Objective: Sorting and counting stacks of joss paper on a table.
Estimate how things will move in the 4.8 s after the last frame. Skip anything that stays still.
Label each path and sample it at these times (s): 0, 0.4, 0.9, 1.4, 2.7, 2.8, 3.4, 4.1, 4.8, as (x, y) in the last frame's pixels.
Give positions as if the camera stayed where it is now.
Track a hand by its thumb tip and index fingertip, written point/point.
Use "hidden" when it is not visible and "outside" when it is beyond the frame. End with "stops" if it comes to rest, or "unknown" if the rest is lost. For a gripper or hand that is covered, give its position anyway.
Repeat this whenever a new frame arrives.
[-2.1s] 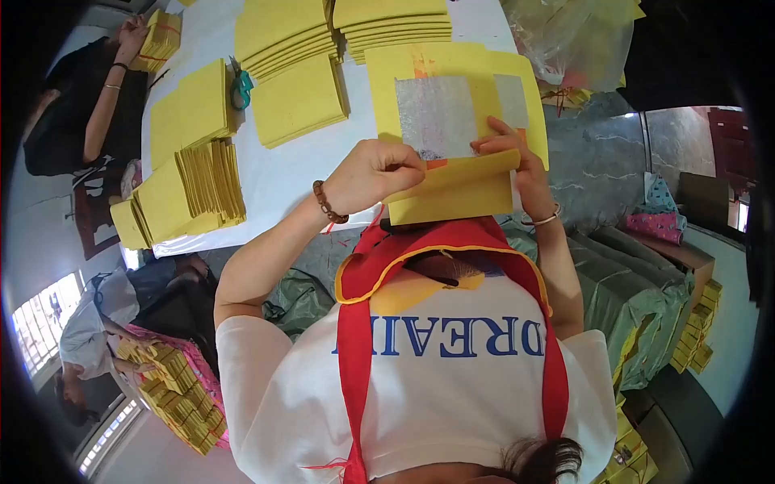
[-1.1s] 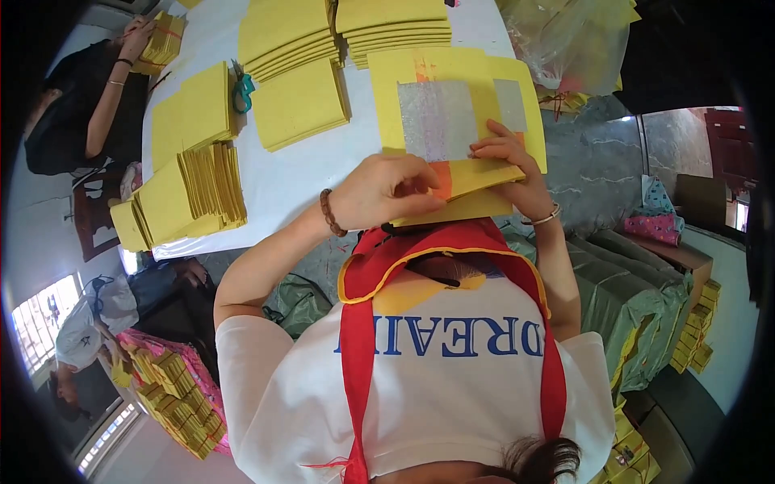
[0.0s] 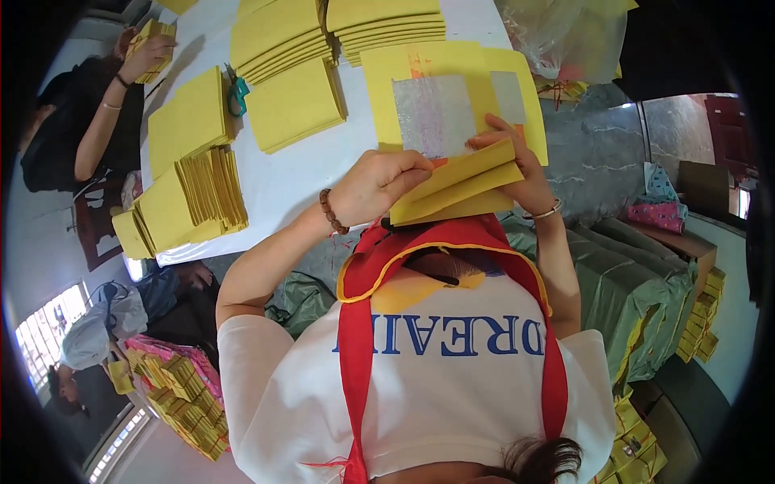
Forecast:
bunch of yellow joss paper sheets: (436, 123) (437, 121) (445, 122) (445, 124) (444, 151) (444, 153) (432, 120) stops
left hand: (424, 174)/(428, 171) (425, 212)/(453, 193) (423, 235)/(447, 193) (418, 234)/(443, 195) (402, 207)/(410, 179) (403, 210)/(409, 182) (388, 144)/(391, 137) (462, 190)/(474, 133) (445, 170)/(460, 127)
right hand: (480, 181)/(475, 145) (483, 177)/(482, 166) (482, 180)/(475, 163) (482, 179)/(472, 167) (495, 196)/(488, 176) (493, 197)/(487, 177) (478, 138)/(483, 109) (478, 135)/(482, 107) (472, 185)/(479, 131)

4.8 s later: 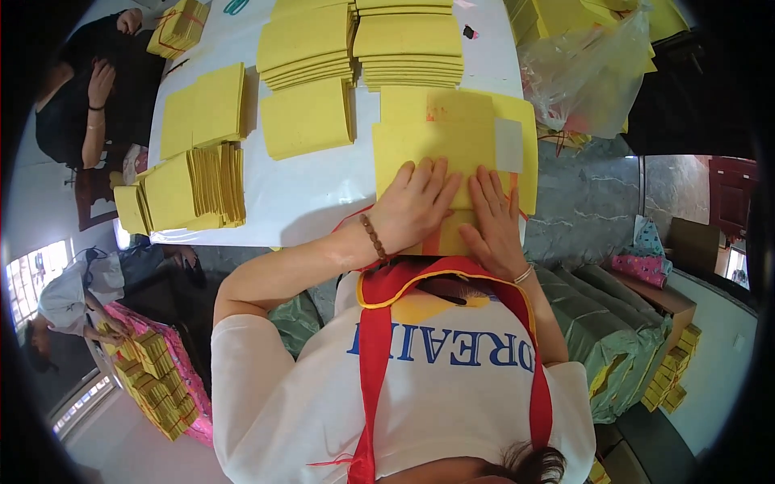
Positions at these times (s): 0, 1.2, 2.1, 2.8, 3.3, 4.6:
bunch of yellow joss paper sheets: (434, 162) (314, 121) (304, 118) stops
left hand: (438, 207)/(458, 172) (314, 152)/(323, 120) (404, 254)/(420, 229) (406, 229)/(400, 222) (399, 208)/(394, 209) (411, 244)/(440, 227)
right hand: (459, 226)/(475, 177) (472, 220)/(469, 183) (465, 215)/(466, 180) (490, 193)/(477, 175) (472, 229)/(476, 182) (476, 213)/(473, 190)

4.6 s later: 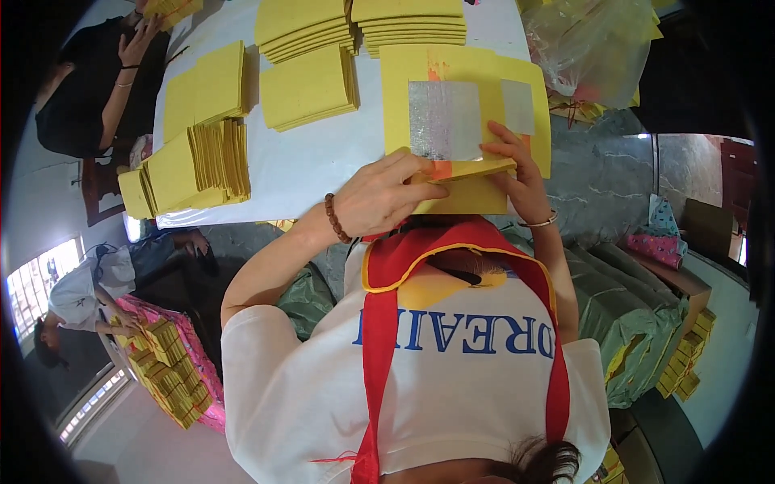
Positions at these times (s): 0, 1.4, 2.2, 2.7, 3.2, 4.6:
bunch of yellow joss paper sheets: (444, 120) (447, 126) (443, 136) (444, 135) (443, 137) (299, 76)
left hand: (420, 204)/(449, 184) (394, 172)/(416, 147) (403, 150)/(406, 145) (400, 145)/(391, 133) (458, 177)/(467, 132) (288, 102)/(302, 69)
right hand: (487, 174)/(483, 149) (494, 171)/(495, 160) (488, 159)/(492, 131) (483, 155)/(488, 131) (480, 158)/(486, 133) (496, 165)/(492, 151)

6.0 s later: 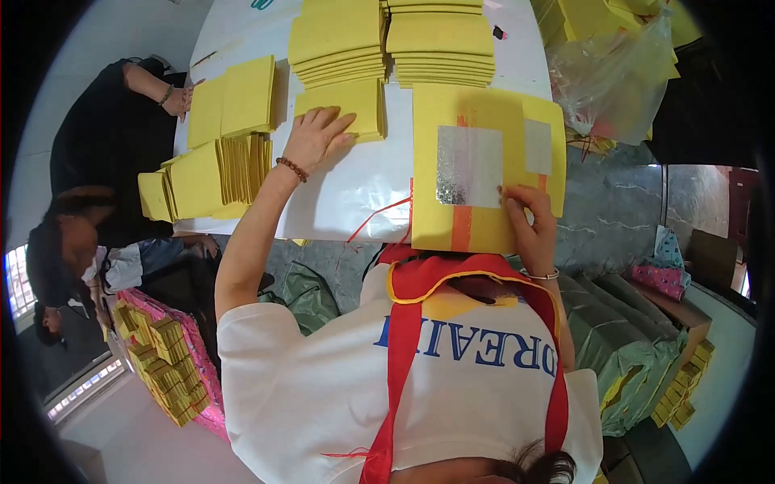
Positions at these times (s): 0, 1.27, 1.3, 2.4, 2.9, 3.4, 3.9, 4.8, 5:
bunch of yellow joss paper sheets: (469, 167) (468, 165) (468, 165) (468, 206) (469, 174) stops
left hand: (348, 139)/(351, 118) (430, 222)/(429, 215) (431, 222)/(430, 215) (408, 230)/(433, 219) (422, 186)/(421, 176) (422, 182)/(405, 138) (478, 220)/(500, 183) (467, 205)/(487, 172) (444, 191)/(471, 158)
right hand: (512, 203)/(508, 192) (539, 193)/(510, 184) (539, 193)/(510, 184) (498, 243)/(501, 228) (500, 198)/(517, 161) (495, 199)/(507, 162) (495, 198)/(507, 164) (548, 212)/(532, 183) (538, 215)/(535, 180)

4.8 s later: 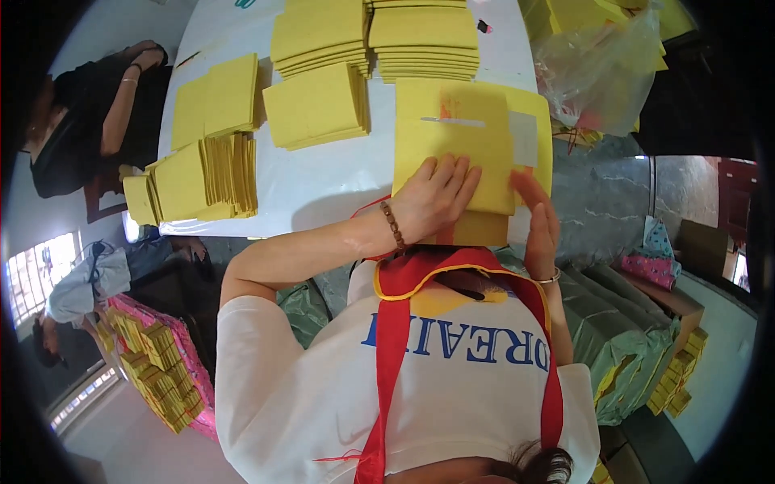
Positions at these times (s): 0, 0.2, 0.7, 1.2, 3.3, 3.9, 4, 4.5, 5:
bunch of yellow joss paper sheets: (454, 167) (453, 160) (319, 104) (323, 105) (312, 101) stops
bunch of yellow joss paper sheets: hidden hidden (453, 158) (453, 158) (451, 154) (454, 162) (453, 178) (455, 165) (451, 164)
left hand: (453, 199)/(472, 166) (429, 185)/(456, 151) (308, 122)/(325, 94) (334, 139)/(333, 110) (421, 204)/(424, 201) (402, 193)/(422, 175) (400, 205)/(420, 189) (406, 182)/(405, 174) (406, 172)/(397, 156)
right hand: (536, 204)/(519, 176) (526, 207)/(522, 172) (492, 210)/(496, 182) (482, 213)/(483, 186) (498, 206)/(486, 190) (497, 207)/(501, 184) (495, 215)/(495, 195) (484, 192)/(490, 166) (479, 184)/(494, 150)

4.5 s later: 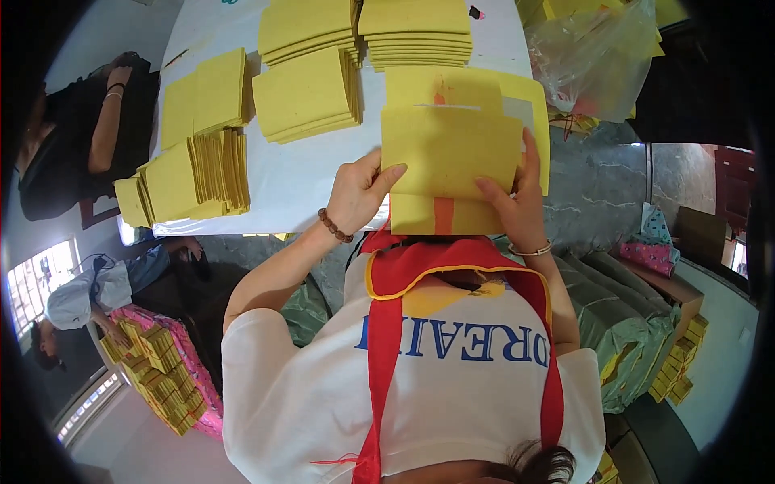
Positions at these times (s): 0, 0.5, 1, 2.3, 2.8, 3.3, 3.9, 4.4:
bunch of yellow joss paper sheets: (451, 152) (446, 151) (447, 151) (444, 150) (305, 79) (306, 88) stops
left hand: (400, 171)/(400, 162) (400, 160)/(391, 144) (472, 192)/(474, 147) (437, 187)/(452, 154) (291, 104)/(304, 70) (292, 113)/(302, 82) (307, 132)/(329, 101) (310, 134)/(325, 92)
right hand: (482, 179)/(487, 152) (477, 171)/(491, 136) (476, 170)/(491, 137) (484, 189)/(489, 139) (491, 201)/(508, 149) (472, 208)/(475, 168) (473, 206)/(475, 168) unknown

